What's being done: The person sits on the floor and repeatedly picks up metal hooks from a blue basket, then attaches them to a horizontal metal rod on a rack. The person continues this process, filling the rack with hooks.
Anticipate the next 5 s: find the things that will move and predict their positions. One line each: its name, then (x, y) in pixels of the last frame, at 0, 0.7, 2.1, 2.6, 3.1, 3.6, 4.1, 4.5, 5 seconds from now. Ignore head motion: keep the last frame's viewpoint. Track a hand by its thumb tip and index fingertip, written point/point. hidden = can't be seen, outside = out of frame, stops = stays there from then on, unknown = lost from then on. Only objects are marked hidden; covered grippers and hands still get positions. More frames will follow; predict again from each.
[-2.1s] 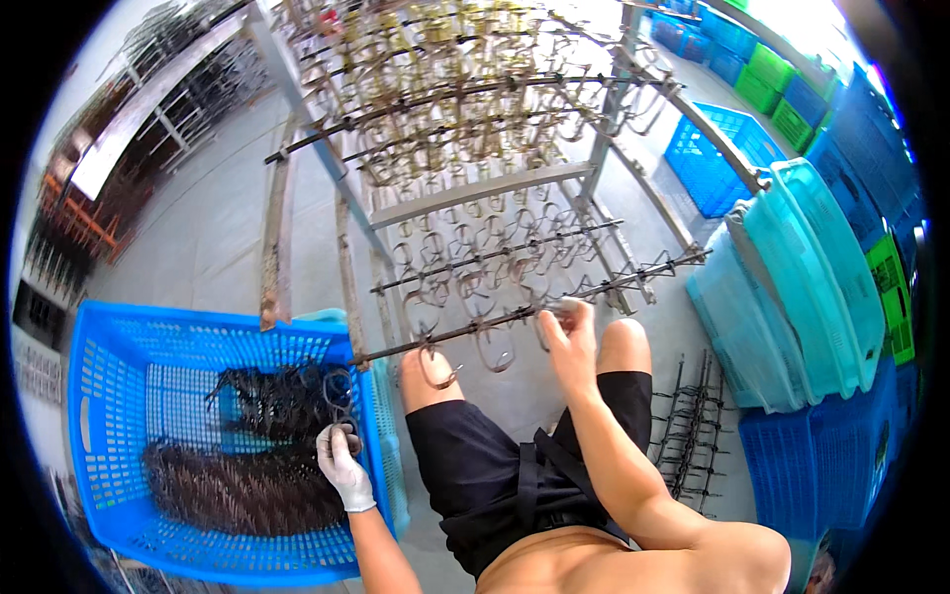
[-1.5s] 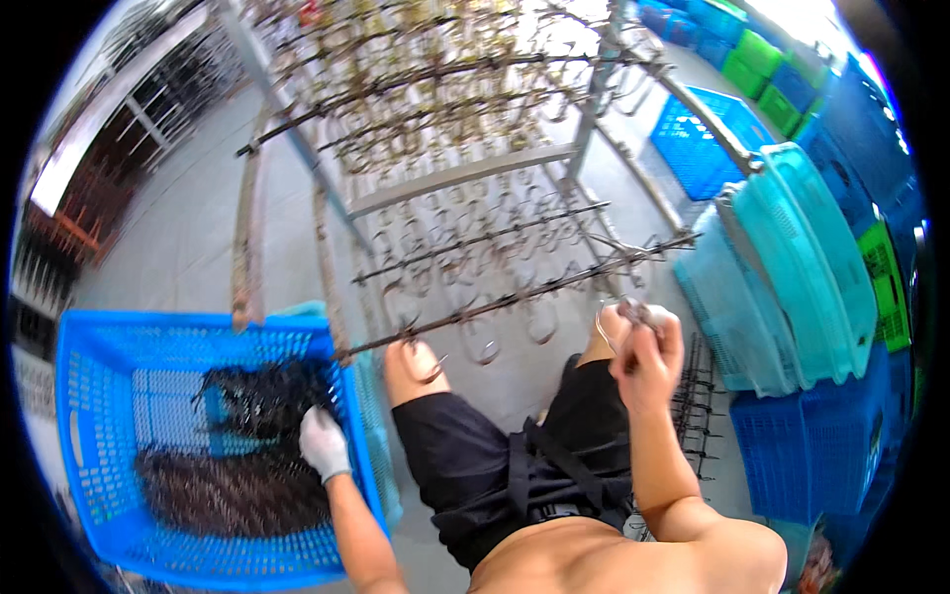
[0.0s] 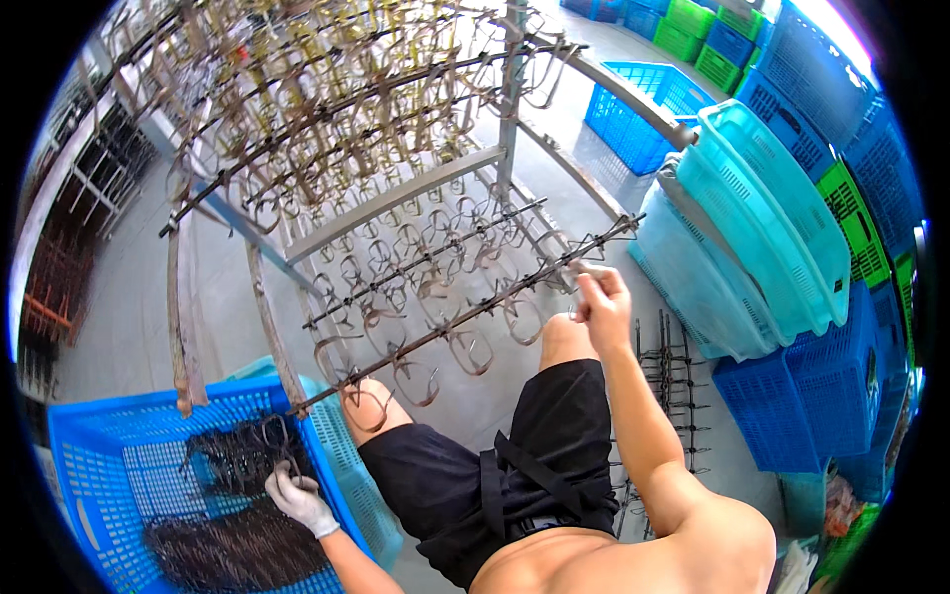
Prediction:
translucent brown eyeglass frame: (579, 282) (564, 275) (580, 251) (570, 264) (570, 264) (570, 264) (570, 264) hidden hidden
translucent brown eyeglass frame: hidden hidden hidden (337, 521) (683, 251) (619, 239) (615, 249) hidden hidden
left hand: (276, 473)/(284, 466) (307, 481)/(307, 477) (270, 497)/(270, 490) (328, 530)/(334, 521) (262, 453)/(252, 458) (279, 498)/(269, 487) (267, 461)/(263, 450) (241, 489)/(233, 465) (256, 489)/(250, 457)
right hand: (584, 276)/(583, 273) (559, 268)/(563, 270) (597, 246)/(599, 246) (503, 395)/(500, 349) (691, 280)/(690, 273) (628, 227)/(634, 230) (630, 267)/(635, 257) (634, 234)/(630, 237) (627, 242)/(620, 250)

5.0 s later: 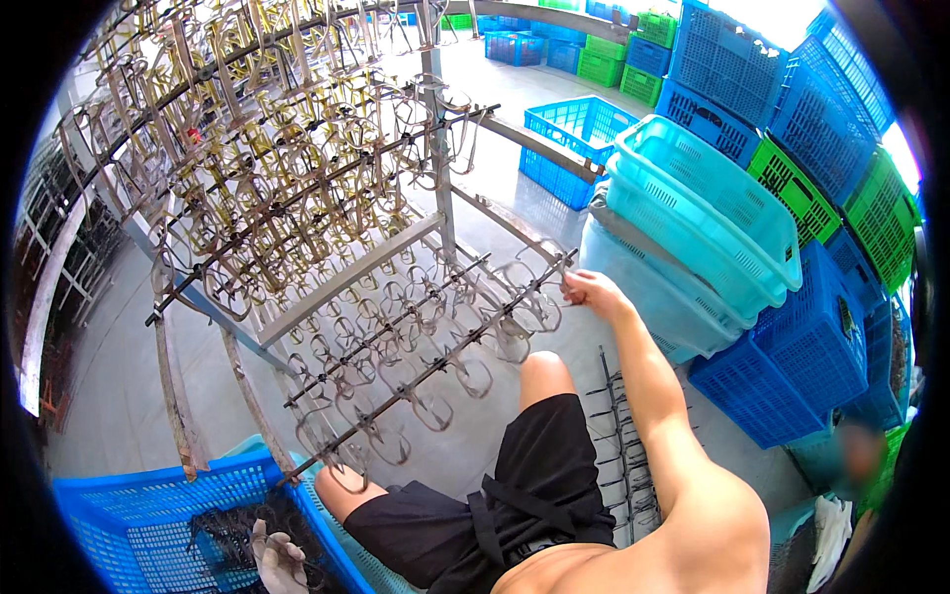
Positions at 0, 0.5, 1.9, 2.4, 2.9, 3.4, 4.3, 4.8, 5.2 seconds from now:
translucent brown eyeglass frame: hidden (337, 542) (316, 448) (308, 454) stops
translucent brown eyeglass frame: hidden hidden (288, 538) (327, 528) (365, 412) (365, 420) (345, 427) stops
translucent brown eyeglass frame: hidden hidden hidden hidden hidden (283, 508) (328, 547) (356, 532) (373, 567)
translucent brown eyeglass frame: hidden hidden hidden hidden hidden hidden hidden (331, 534) (338, 573)
left hand: (265, 549)/(255, 521) (296, 539)/(313, 516) (284, 532)/(287, 529) (343, 531)/(336, 526) (279, 525)/(261, 522) (298, 523)/(269, 510) (330, 559)/(294, 524) (359, 547)/(335, 524) (340, 559)/(347, 533)
right hand: (568, 275)/(565, 283) (482, 441)/(475, 416) (332, 462)/(336, 460) (361, 538)/(348, 535) (384, 435)/(377, 417) (370, 427)/(375, 435) (376, 547)/(367, 542) (380, 542)/(367, 535) (415, 568)/(409, 560)

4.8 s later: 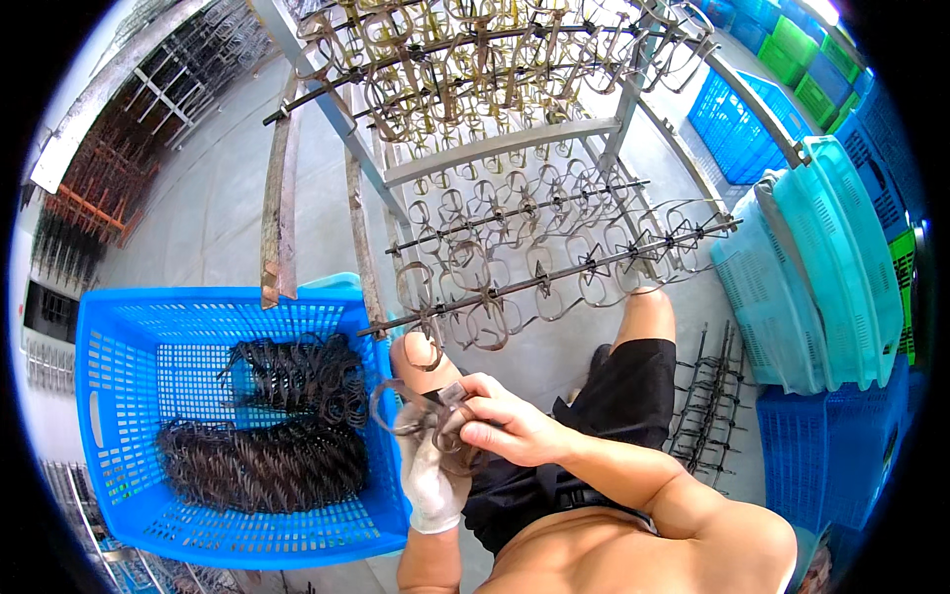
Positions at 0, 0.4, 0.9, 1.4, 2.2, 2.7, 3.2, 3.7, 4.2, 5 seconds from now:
translucent brown eyeglass frame: (442, 419) (446, 467) (524, 434) (539, 286) (539, 280) (539, 280) (539, 280) (539, 280) hidden hidden
translucent brown eyeglass frame: (408, 411) (400, 461) (403, 436) (414, 449) (565, 408) (598, 268) (592, 262) (598, 265) (598, 265) hidden
translucent brown eyeglass frame: hidden hidden hidden hidden hidden hidden hidden (376, 405) (446, 426) (634, 253)
translucent brown eyeglass frame: hidden hidden hidden hidden hidden hidden hidden hidden (389, 417) (490, 415)
left hand: (435, 435)/(417, 400) (411, 445)/(429, 416) (390, 416)/(427, 401) (389, 441)/(385, 399) (370, 382)/(398, 390) (363, 412)/(338, 399) (362, 383)/(339, 387) (370, 418)/(376, 389) (413, 419)/(411, 402) (545, 473)/(533, 429)
right hand: (466, 439)/(452, 426) (490, 481)/(481, 467) (551, 428)/(504, 418) (556, 295)/(546, 293) (582, 398)/(549, 383) (612, 275)/(600, 273) (606, 266)/(598, 265) (438, 434)/(433, 401) (471, 429)/(453, 423) (646, 253)/(635, 260)

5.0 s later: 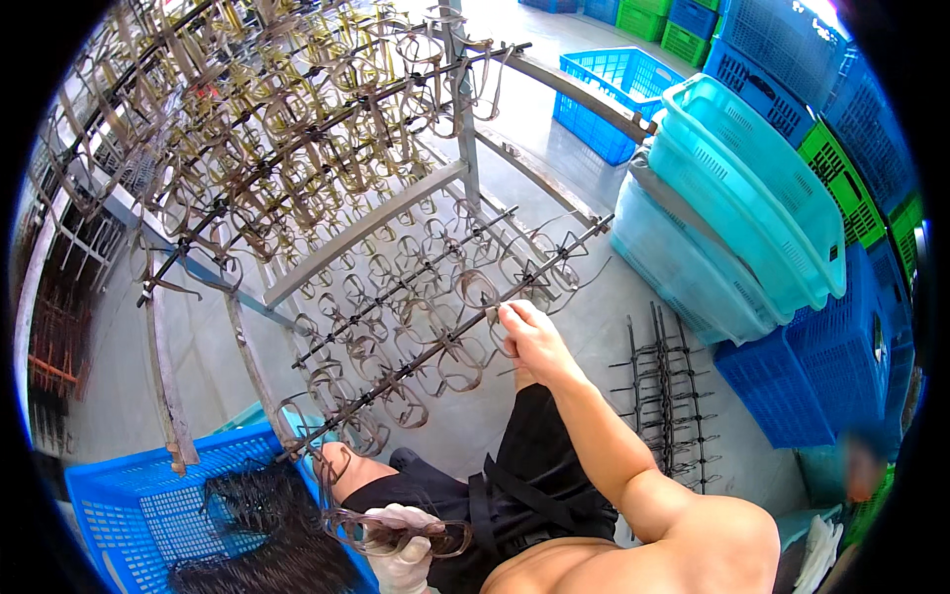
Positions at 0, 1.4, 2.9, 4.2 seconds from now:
black metal rod with clips: (463, 328) (463, 328) (467, 323) (433, 301)
translucent brown eyeglass frame: (364, 523) (540, 288) hidden hidden
translucent brown eyeglass frame: (416, 535) (448, 492) (296, 438) hidden
left hand: (434, 558)/(405, 526) (476, 508)/(452, 480) (293, 455)/(289, 451) (271, 397)/(265, 388)
right hand: (501, 305)/(496, 314) (545, 277)/(534, 279) (581, 246)/(575, 259) (604, 207)/(594, 192)

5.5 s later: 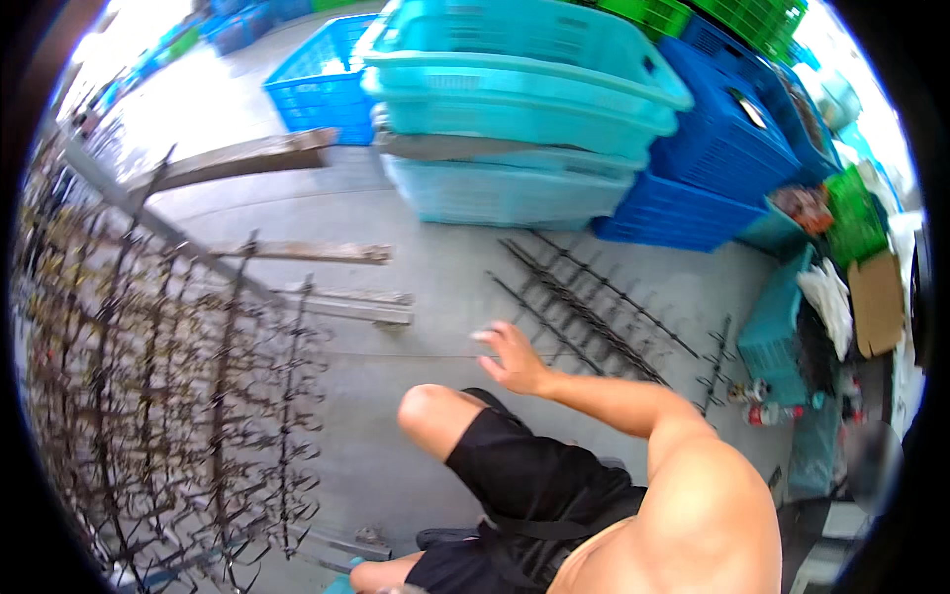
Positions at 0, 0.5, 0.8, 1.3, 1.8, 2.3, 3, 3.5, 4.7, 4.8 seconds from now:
black metal rod with clips: (552, 327) (552, 327) (564, 334) (566, 387) (412, 466) (345, 489) (347, 450) (358, 459) stops
translucent brown eyeglass frame: hidden hidden hidden hidden (358, 593) outside outside outside outside outside
left hand: (387, 589)/outside (464, 491)/(468, 501) (456, 483)/(453, 492) (452, 527)/(441, 529) (362, 576)/(348, 560) (339, 587)/(350, 582) outside/(357, 593) outside outside outside
right hand: (487, 361)/(487, 337) (587, 396)/(595, 389) (577, 389)/(586, 382) (594, 412)/(593, 406) (507, 341)/(489, 345) (358, 419)/(343, 429) (355, 423)/(344, 428) (391, 524)/(352, 517) outside/(342, 581) outside/(340, 581)

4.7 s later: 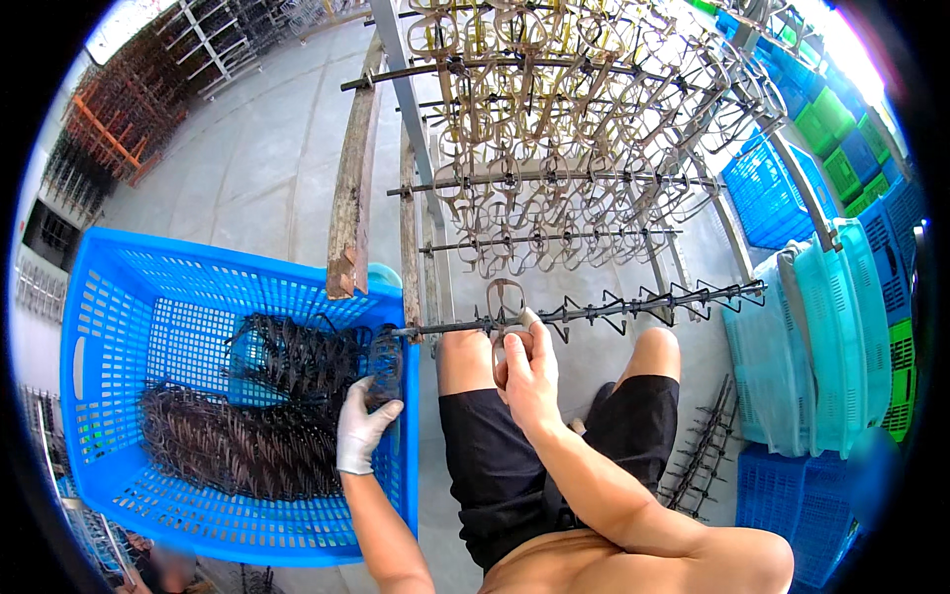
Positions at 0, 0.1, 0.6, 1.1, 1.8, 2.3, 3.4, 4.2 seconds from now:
bunch of brown eyeglass frames: (384, 367) (387, 367) (427, 461) (519, 473) (526, 465) (534, 452) (543, 458) (581, 457)
translucent brown eyeglass frame: hidden hidden hidden (567, 466) (556, 318) stops
left hand: (397, 403)/(372, 378) (402, 402)/(382, 379) (384, 468)/(401, 452) (494, 490)/(496, 464) (474, 474)/(481, 453) (496, 462)/(485, 420) (508, 448)/(512, 430) (572, 474)/(561, 433)
right hand: (510, 338)/(521, 313) (509, 333)/(518, 310) (470, 450)/(461, 402) (592, 446)/(553, 465) (571, 331)/(553, 328) (550, 328)/(542, 329) (620, 321)/(616, 313) (702, 347)/(696, 341)

